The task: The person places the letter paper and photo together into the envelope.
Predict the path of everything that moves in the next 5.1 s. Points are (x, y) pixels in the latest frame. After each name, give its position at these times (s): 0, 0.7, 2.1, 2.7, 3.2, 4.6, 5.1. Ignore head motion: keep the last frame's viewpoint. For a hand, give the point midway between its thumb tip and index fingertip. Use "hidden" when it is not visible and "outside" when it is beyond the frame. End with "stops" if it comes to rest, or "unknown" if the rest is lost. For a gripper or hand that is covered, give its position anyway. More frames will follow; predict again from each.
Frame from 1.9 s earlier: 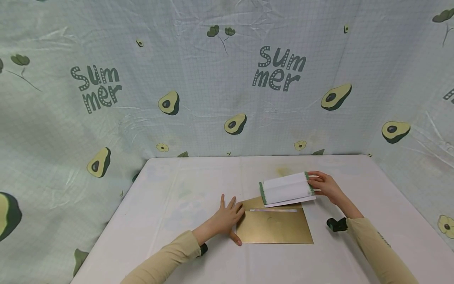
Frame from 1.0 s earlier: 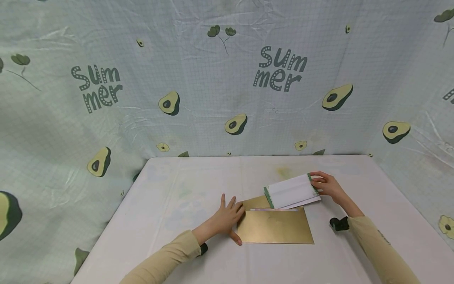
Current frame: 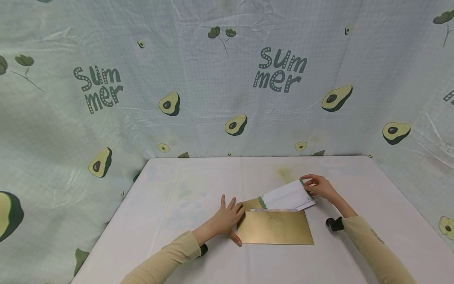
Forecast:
folded white letter paper with green border and photo: (287, 197) (280, 201) (274, 201) (272, 202) (272, 202) stops
right hand: (299, 182) (292, 186) (288, 190) (286, 191) (285, 192) (286, 194) (287, 198)

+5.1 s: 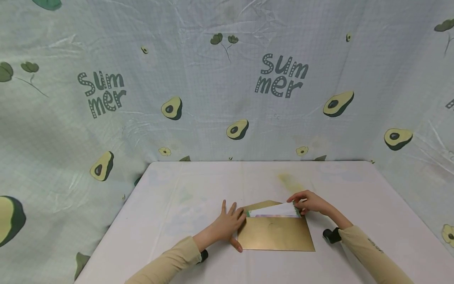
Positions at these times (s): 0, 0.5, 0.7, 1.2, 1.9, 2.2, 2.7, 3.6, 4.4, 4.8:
folded white letter paper with green border and photo: (274, 211) (277, 212) (278, 212) (280, 213) (285, 214) (286, 215) hidden hidden hidden hidden
right hand: (288, 203) (288, 206) (288, 207) (287, 208) (289, 211) (288, 212) (281, 212) (275, 211) (273, 209) (272, 208)

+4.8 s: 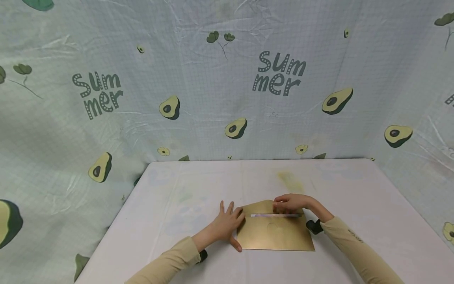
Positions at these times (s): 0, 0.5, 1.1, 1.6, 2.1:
right hand: (271, 208) (271, 207) (278, 207) (281, 207) (286, 205)

